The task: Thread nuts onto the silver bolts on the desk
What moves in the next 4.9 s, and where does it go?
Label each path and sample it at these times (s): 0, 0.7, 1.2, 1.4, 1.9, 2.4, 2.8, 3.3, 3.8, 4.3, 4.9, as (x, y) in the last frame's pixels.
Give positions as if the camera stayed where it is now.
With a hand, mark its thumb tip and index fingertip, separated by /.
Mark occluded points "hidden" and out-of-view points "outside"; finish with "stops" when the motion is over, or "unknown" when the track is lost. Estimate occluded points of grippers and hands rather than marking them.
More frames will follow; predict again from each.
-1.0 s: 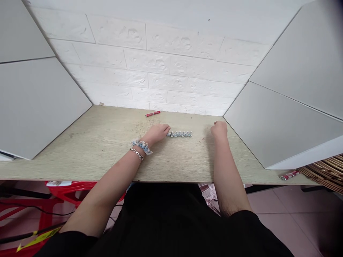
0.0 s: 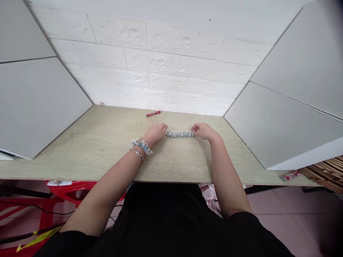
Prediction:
silver bolt with nut: (193, 133) (193, 133) (193, 133) (193, 133) (193, 125) (169, 130) (170, 130) (170, 130) hidden hidden hidden
cluster of silver bolts and nuts: (180, 134) (180, 134) (181, 134) (180, 134) (172, 135) (172, 135) (172, 135) (172, 135) (172, 135) (172, 135) (177, 134)
left hand: (167, 126)/(165, 132) (165, 132)/(170, 128) (165, 133)/(171, 130) (165, 132)/(171, 130) (165, 132)/(171, 130) (161, 125)/(168, 124) (161, 124)/(167, 124) (165, 131)/(172, 126) (172, 135)/(171, 135) (172, 136)/(171, 134) (173, 137)/(172, 132)
right hand: (196, 135)/(192, 132) (195, 136)/(194, 136) (195, 136)/(193, 136) (195, 136)/(194, 136) (194, 124)/(192, 124) (171, 128)/(171, 130) (171, 128)/(171, 130) (171, 128)/(171, 131) (172, 129)/(171, 131) (171, 129)/(171, 132) (181, 122)/(177, 126)

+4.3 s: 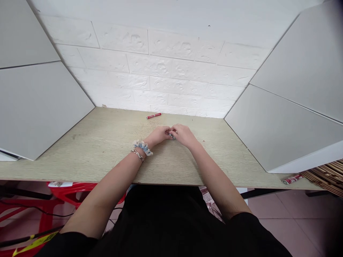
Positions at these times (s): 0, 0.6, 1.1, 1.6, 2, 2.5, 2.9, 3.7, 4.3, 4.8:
left hand: (173, 138)/(172, 136) (174, 139)/(173, 134) (173, 139)/(173, 134) (173, 139)/(172, 135) (173, 139)/(172, 137) (174, 138)/(169, 138) (174, 137)/(171, 136) (173, 138)/(173, 135) (170, 131)/(167, 129) (174, 140)/(171, 134)
right hand: (172, 131)/(172, 134) (181, 124)/(178, 128) (192, 137)/(190, 136) (193, 127)/(192, 128) (178, 130)/(176, 131) (178, 131)/(176, 133) stops

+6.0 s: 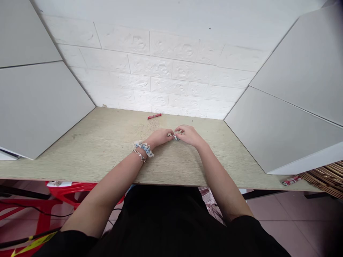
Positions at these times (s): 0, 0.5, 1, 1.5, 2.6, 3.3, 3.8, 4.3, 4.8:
left hand: (175, 137)/(174, 137) (175, 139)/(173, 137) (174, 138)/(174, 138) (173, 137)/(174, 137) (173, 137)/(173, 137) (163, 126)/(167, 127) (174, 132)/(175, 123) (172, 134)/(173, 126) (169, 139)/(167, 139)
right hand: (176, 134)/(174, 133) (178, 131)/(177, 133) (178, 132)/(177, 134) (177, 132)/(175, 135) (176, 131)/(177, 137) (179, 126)/(176, 124) (173, 129)/(171, 130) (170, 131)/(169, 132) (174, 129)/(173, 131)

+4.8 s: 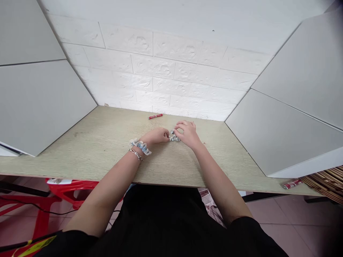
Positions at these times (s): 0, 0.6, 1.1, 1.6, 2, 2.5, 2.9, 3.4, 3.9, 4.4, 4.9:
right hand: (175, 130)/(174, 131) (173, 132)/(172, 134) (174, 132)/(172, 135) (173, 133)/(172, 134) (173, 133)/(172, 134) (172, 131)/(171, 132) (193, 121)/(189, 120) (185, 133)/(183, 133) (185, 135)/(184, 136) (188, 135)/(186, 139) (188, 134)/(187, 138)

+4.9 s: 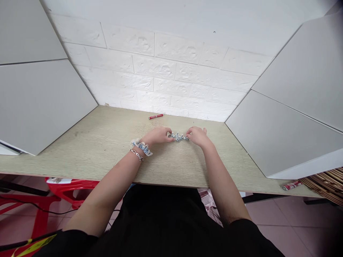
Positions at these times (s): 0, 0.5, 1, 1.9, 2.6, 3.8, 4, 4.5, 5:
right hand: (189, 135)/(187, 138) (186, 125)/(184, 127) (178, 127)/(176, 130) (178, 128)/(176, 130) (178, 128)/(176, 130) (178, 127)/(174, 130) (178, 127)/(174, 130) (179, 131)/(177, 132) (178, 151)/(178, 146)

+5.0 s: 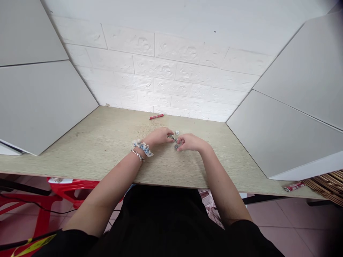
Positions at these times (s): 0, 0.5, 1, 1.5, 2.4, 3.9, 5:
left hand: (173, 141)/(172, 139) (174, 142)/(174, 141) (175, 140)/(174, 140) (168, 128)/(170, 125) (168, 138)/(170, 138) (175, 144)/(174, 142) (171, 132)/(174, 132)
right hand: (178, 151)/(178, 146) (179, 147)/(178, 147) (179, 143)/(176, 144) (182, 134)/(178, 135) (183, 139)/(178, 139) (177, 143)/(175, 141) (182, 136)/(180, 136)

